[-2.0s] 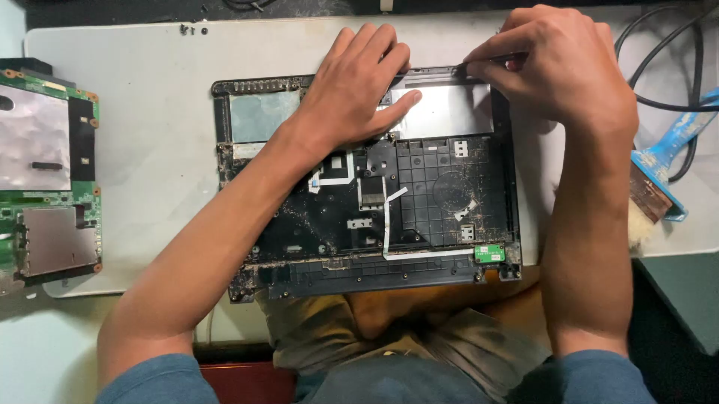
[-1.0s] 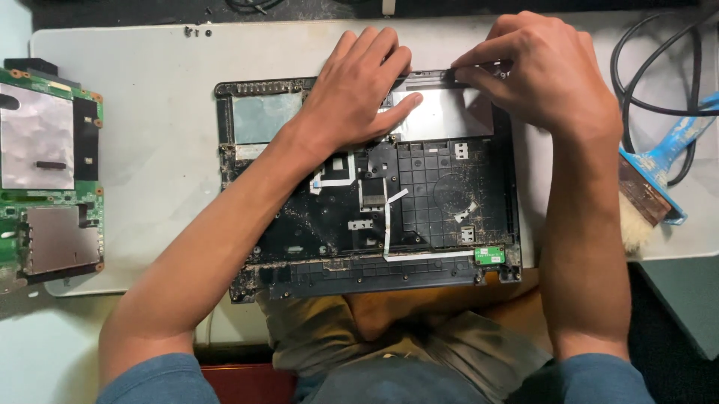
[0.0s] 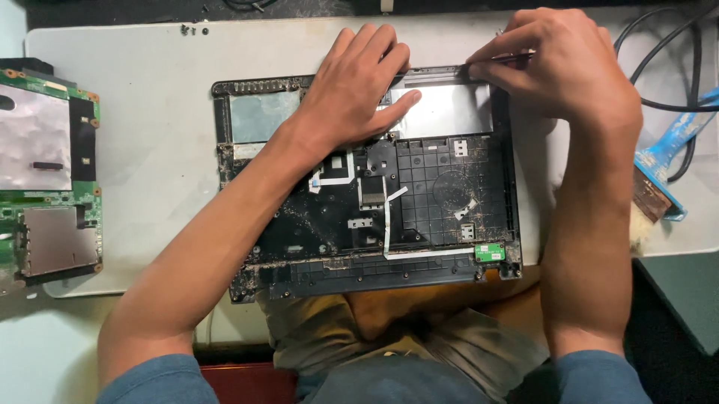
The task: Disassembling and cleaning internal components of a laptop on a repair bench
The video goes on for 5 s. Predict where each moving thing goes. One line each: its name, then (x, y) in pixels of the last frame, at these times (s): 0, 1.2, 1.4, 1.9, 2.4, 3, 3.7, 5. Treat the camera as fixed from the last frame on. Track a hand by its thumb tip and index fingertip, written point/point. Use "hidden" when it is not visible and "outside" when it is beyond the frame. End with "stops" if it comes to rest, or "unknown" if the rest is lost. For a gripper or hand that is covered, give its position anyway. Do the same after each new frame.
black curved tweezers: (509, 57) (510, 62) (510, 63) (505, 63) (500, 67) (499, 69) (507, 58) (506, 57)
right hand: (478, 67)/(476, 60) (476, 77)/(475, 71) (477, 79)/(475, 72) (473, 75)/(471, 70) (468, 79)/(468, 74) (472, 76)/(468, 74) (476, 64)/(479, 58) (476, 63)/(476, 61)

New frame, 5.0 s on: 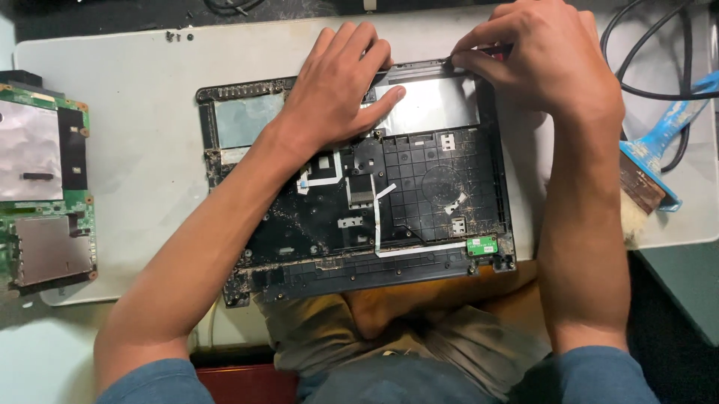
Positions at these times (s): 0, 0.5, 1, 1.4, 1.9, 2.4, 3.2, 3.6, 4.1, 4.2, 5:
black laptop chassis: (356, 182) (357, 183) (355, 181) (354, 182) (356, 182) (357, 182) (353, 182) (353, 182) (354, 178) (358, 179) (407, 203)
black curved tweezers: (490, 49) (491, 50) (471, 57) (495, 49) (499, 51) (496, 53) (506, 48) (507, 50) (591, 5) (537, 10) (465, 18)
left hand: (401, 91)/(379, 70) (402, 91)/(380, 70) (401, 90)/(379, 70) (400, 90)/(378, 69) (400, 89)/(377, 67) (402, 90)/(379, 69) (400, 90)/(377, 70) (402, 91)/(378, 70) (367, 100)/(357, 68) (341, 117)/(343, 69) (415, 63)/(411, 61)
right hand: (460, 57)/(461, 55) (457, 57)/(457, 53) (437, 65)/(437, 63) (466, 57)/(464, 53) (468, 59)/(466, 58) (465, 60)/(467, 55) (475, 58)/(476, 54) (475, 59)/(473, 56) outside/(561, 16) (521, 7)/(518, 6) (461, 22)/(467, 19)

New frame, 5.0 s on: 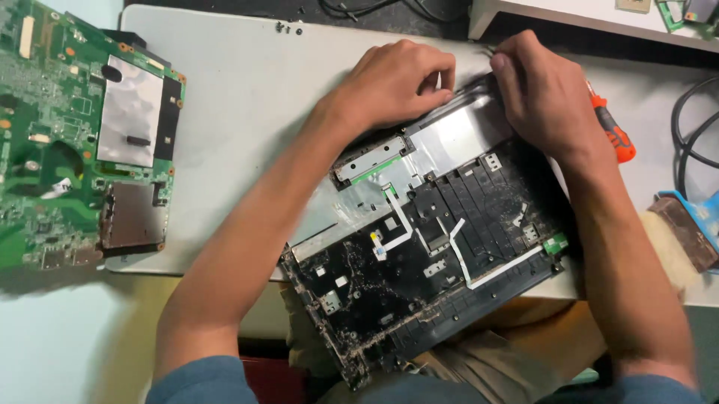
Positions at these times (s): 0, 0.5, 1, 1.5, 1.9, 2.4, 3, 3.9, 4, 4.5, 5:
black laptop chassis: (418, 230) (423, 219) (424, 221) (434, 232) (450, 245) (498, 239) (509, 229) stops
black curved tweezers: (502, 57) (491, 96) (476, 98) (558, 84) (507, 124) (527, 64) (603, 74) (508, 107) (508, 106) (501, 98) (519, 96)
left hand: (446, 94)/(443, 92) (438, 94)/(434, 98) (439, 94)/(432, 98) (444, 93)/(436, 93) (424, 105)/(418, 117) (460, 106)/(473, 70) (459, 105)/(482, 67) (461, 106)/(481, 73) stops
right hand: (498, 62)/(504, 59) (485, 87)/(497, 100) (472, 99)/(480, 105) (551, 78)/(544, 90) (490, 118)/(493, 111) (516, 58)/(506, 49) (587, 83)/(613, 73) (482, 92)/(482, 90) (485, 87)/(482, 87) (475, 92)/(473, 92) (504, 94)/(517, 95)

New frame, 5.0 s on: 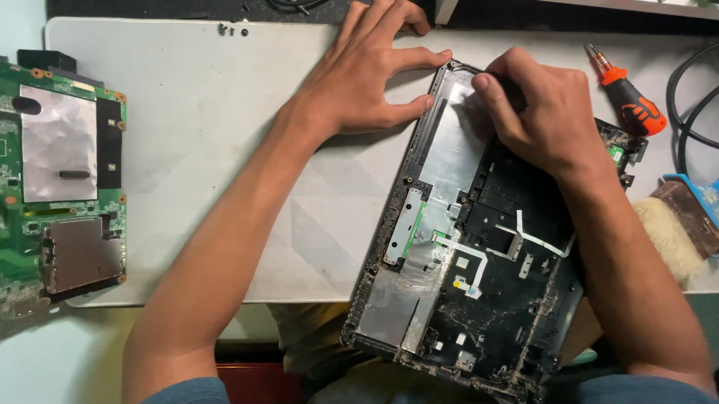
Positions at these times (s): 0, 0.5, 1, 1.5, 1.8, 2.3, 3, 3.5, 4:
black curved tweezers: (497, 81) (467, 80) (466, 79) (466, 76) (466, 77) (465, 78) stops
right hand: (481, 81)/(495, 80) (469, 79)/(489, 101) (469, 78)/(488, 103) (472, 76)/(493, 102) (472, 79)/(478, 97) (471, 79)/(488, 102) (469, 85)/(473, 102) (470, 86)/(476, 99) (467, 84)/(484, 103)

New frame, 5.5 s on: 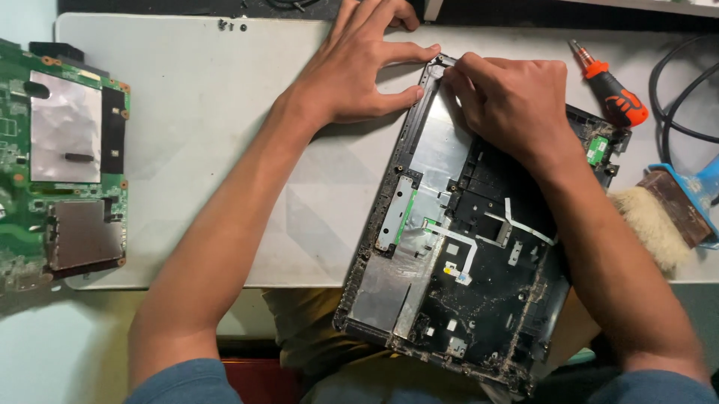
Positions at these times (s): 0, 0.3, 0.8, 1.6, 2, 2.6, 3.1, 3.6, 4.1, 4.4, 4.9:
black curved tweezers: (452, 67) (449, 71) (450, 64) (448, 74) (450, 72) (450, 75) (511, 60) (459, 63) (455, 66) (449, 77) (451, 75)
right hand: (453, 70)/(474, 87) (454, 75)/(470, 91) (454, 69)/(475, 87) (449, 79)/(472, 95) (451, 77)/(472, 91) (446, 79)/(472, 92) (498, 57)/(499, 54) (465, 64)/(468, 75) (462, 70)/(461, 76) (463, 83)/(455, 84) (459, 81)/(454, 77)

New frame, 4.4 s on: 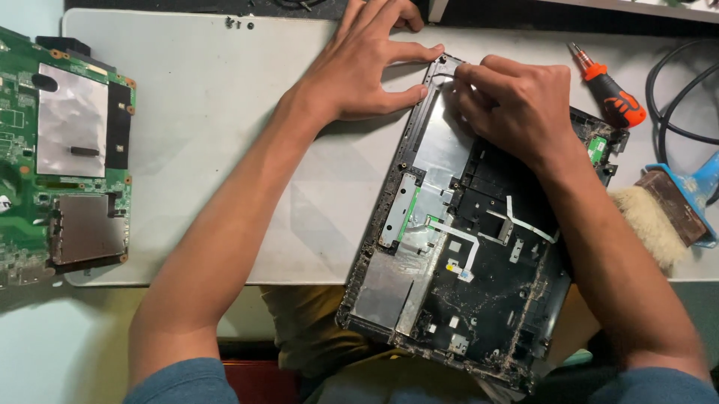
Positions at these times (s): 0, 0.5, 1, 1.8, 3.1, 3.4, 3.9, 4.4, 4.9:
black curved tweezers: (453, 76) (455, 74) (460, 72) (461, 73) (470, 74) (469, 71) (473, 71) (471, 70) (471, 65)
right hand: (467, 83)/(459, 83) (463, 80)/(458, 76) (464, 76)/(465, 76) (466, 77)/(473, 88) (472, 73)/(473, 82) (477, 71)/(478, 83) (479, 72)/(480, 83) (478, 68)/(478, 81) (476, 64)/(478, 76)

